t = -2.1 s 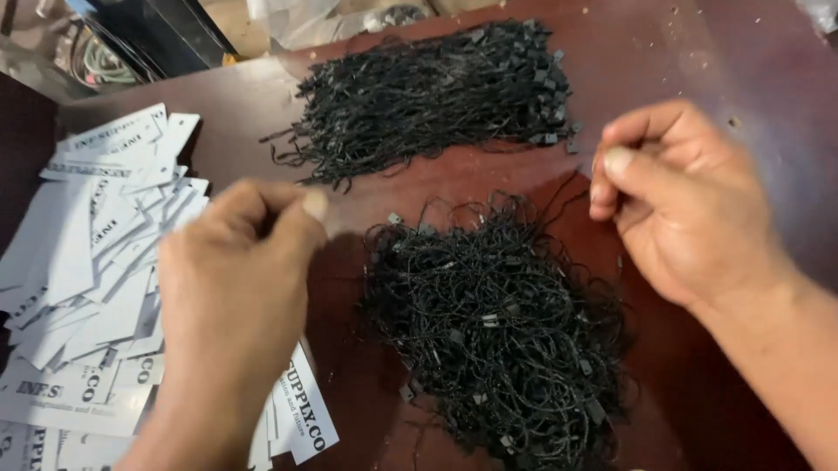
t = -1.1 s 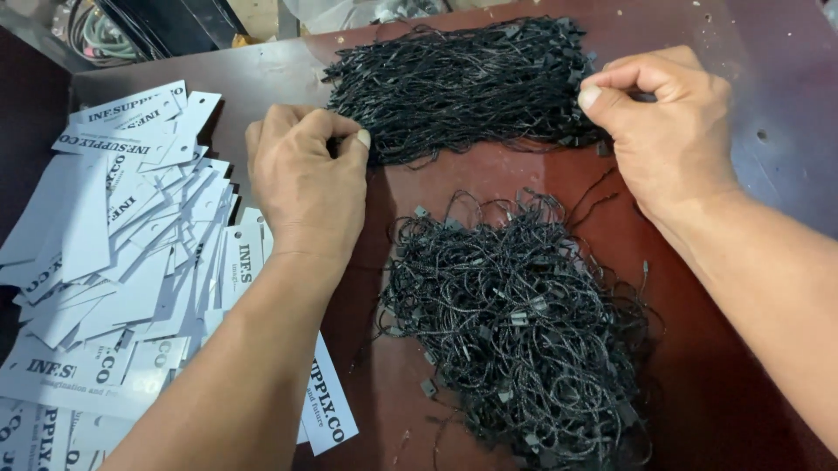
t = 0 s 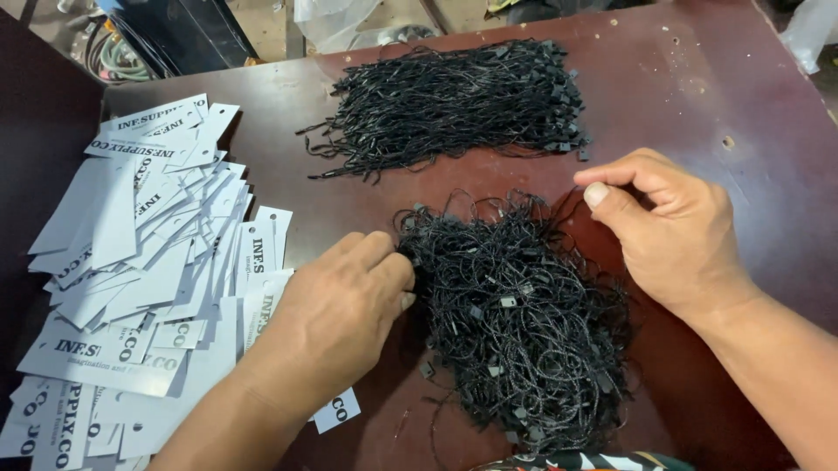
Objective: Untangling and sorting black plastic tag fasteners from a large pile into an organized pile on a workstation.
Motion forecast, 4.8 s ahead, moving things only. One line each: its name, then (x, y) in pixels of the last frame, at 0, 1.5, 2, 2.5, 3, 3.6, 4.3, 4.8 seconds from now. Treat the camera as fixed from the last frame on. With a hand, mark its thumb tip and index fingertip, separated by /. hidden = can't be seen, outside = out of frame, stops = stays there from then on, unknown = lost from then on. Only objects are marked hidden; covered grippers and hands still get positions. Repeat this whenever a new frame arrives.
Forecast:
black tag fastener: hidden (510, 221) (538, 211) (487, 195) (474, 111) (466, 111) hidden hidden
left hand: (405, 289)/(395, 296) (466, 291)/(459, 303) (560, 239)/(557, 180) (402, 240)/(414, 273) (351, 136)/(361, 153) (361, 132)/(365, 127) (455, 390)/(404, 361) (422, 324)/(410, 315)
right hand: (593, 190)/(580, 184) (540, 156)/(543, 162) (537, 178)/(538, 182) (580, 159)/(579, 161) (604, 86)/(604, 77) (569, 95)/(566, 86) (529, 187)/(519, 183) (526, 196)/(513, 192)

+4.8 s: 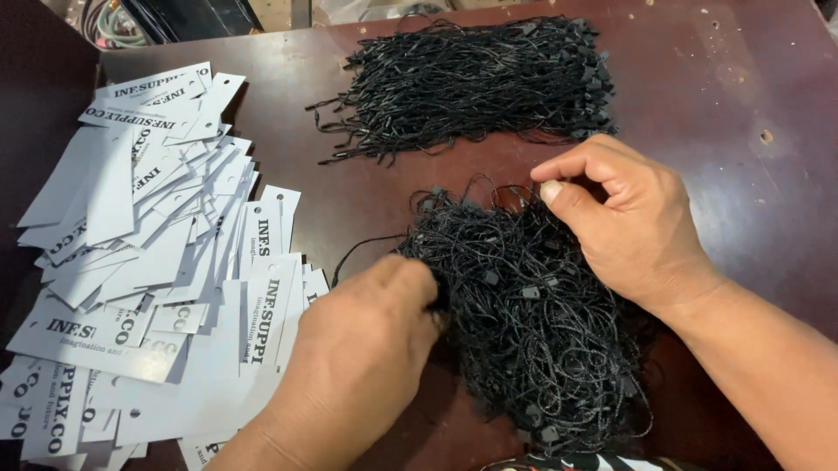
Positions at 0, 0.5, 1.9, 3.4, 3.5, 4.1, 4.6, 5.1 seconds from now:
black tag fastener: hidden (504, 196) (523, 191) hidden hidden hidden hidden hidden
black tag fastener: hidden hidden hidden hidden hidden hidden (523, 275) (569, 235)
left hand: (434, 318)/(422, 308) (479, 200)/(492, 192) (451, 226)/(461, 239) (347, 142)/(350, 112) (357, 180)/(368, 171) (489, 250)/(500, 233) (489, 261)/(499, 250) (607, 301)/(564, 162)
right hand: (550, 186)/(536, 181) (533, 202)/(526, 173) (588, 152)/(587, 156) (663, 65)/(655, 49) (651, 104)/(637, 94) (552, 269)/(559, 271) (542, 287)/(555, 286) (570, 233)/(573, 239)

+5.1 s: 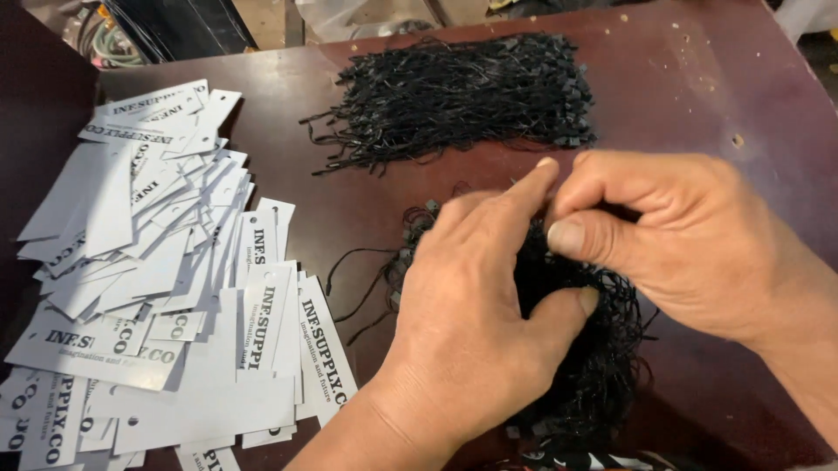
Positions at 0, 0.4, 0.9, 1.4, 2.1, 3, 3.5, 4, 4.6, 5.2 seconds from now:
black tag fastener: (547, 235) (549, 275) (565, 251) (520, 193) (489, 99) hidden hidden hidden hidden hidden
black tag fastener: hidden hidden hidden hidden hidden hidden hidden hidden (485, 269) (527, 246)
left hand: (584, 296)/(540, 166) (527, 311)/(499, 204) (592, 285)/(579, 284) (408, 233)/(396, 262) (363, 121)/(361, 132) (356, 124)/(348, 118) (369, 255)/(391, 245) (462, 271)/(468, 261) (480, 278)/(462, 277) (518, 256)/(508, 236)
right hand: (548, 233)/(552, 238) (570, 282)/(539, 263) (571, 255)/(567, 221) (627, 129)/(626, 142) (611, 84)/(619, 78) (615, 95)/(609, 89) (530, 269)/(521, 263) (536, 262)/(523, 255) (534, 263)/(520, 254) (522, 274)/(520, 237)

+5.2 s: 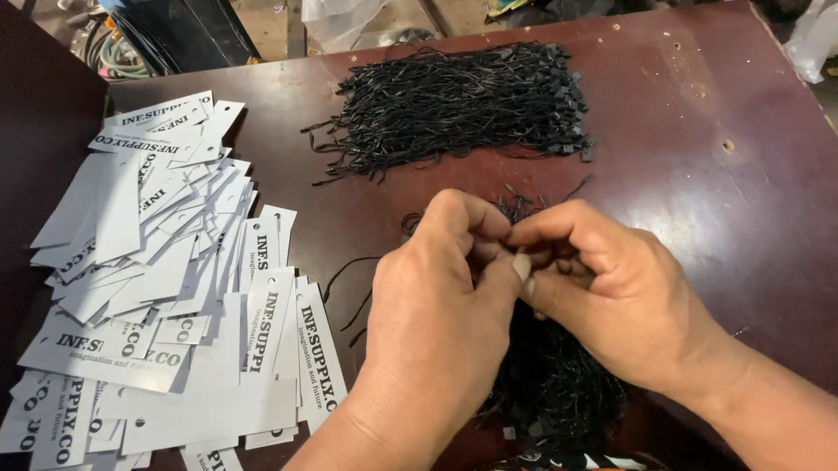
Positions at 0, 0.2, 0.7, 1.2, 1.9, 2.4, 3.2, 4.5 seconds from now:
black tag fastener: (520, 254) (519, 261) (546, 255) (515, 200) (482, 138) (453, 130) (480, 227) (458, 171)
left hand: (510, 263)/(501, 244) (515, 266)/(497, 245) (545, 290)/(523, 208) (412, 217)/(440, 235) (439, 86)/(445, 129) (337, 98)/(340, 142) (468, 163)/(474, 201) (340, 134)/(355, 171)
right hand: (516, 281)/(514, 245) (515, 281)/(517, 270) (562, 252)/(554, 253) (609, 173)/(609, 171) (529, 171)/(510, 169) (587, 164)/(573, 155) (469, 279)/(438, 278) (579, 194)/(559, 191)

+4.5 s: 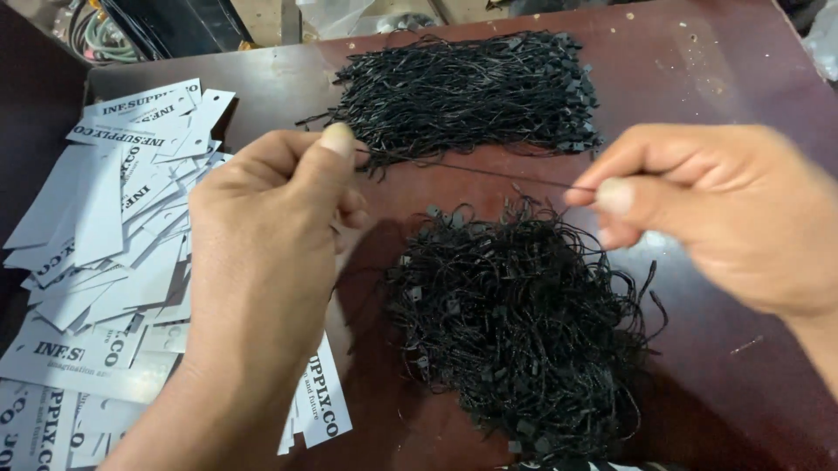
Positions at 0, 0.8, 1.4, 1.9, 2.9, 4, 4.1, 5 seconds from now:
black tag fastener: (471, 170) (485, 100) hidden hidden hidden hidden hidden hidden
left hand: (345, 128)/(361, 170) (359, 111)/(363, 131) (358, 112)/(348, 93) (445, 241)/(448, 228) (418, 260)/(430, 247) (436, 288)/(422, 262) (430, 288)/(424, 274) (406, 291)/(416, 282)
right hand: (599, 195)/(576, 191) (612, 92)/(608, 89) (635, 106)/(634, 63) (619, 318)/(621, 298) (615, 322)/(620, 319) (646, 286)/(628, 273) (643, 288)/(625, 274) (646, 293)/(644, 268)

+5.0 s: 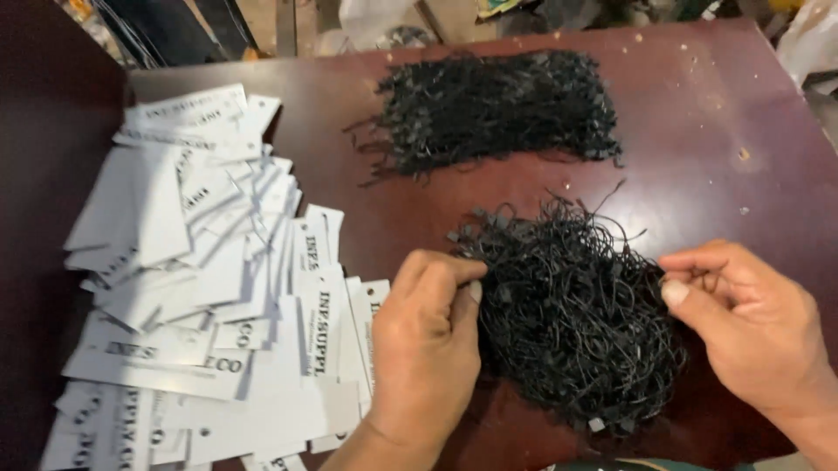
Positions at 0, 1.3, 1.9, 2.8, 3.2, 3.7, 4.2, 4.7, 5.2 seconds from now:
black tag fastener: hidden (575, 239) (672, 187) (637, 195) (557, 122) (525, 121) (518, 124) hidden hidden
left hand: (468, 285)/(481, 276) (571, 230)/(573, 218) (555, 282)/(560, 292) (479, 243)/(499, 254) (440, 140)/(448, 157) (409, 130)/(415, 144) (406, 134)/(412, 147) (408, 141)/(411, 129) (469, 294)/(471, 263)
right hand: (668, 286)/(665, 264) (561, 272)/(567, 228) (778, 93)/(763, 105) (768, 172)/(772, 150) (664, 109)/(678, 97) (629, 115)/(632, 109) (620, 117)/(619, 112) (670, 151)/(667, 134) (609, 253)/(597, 240)

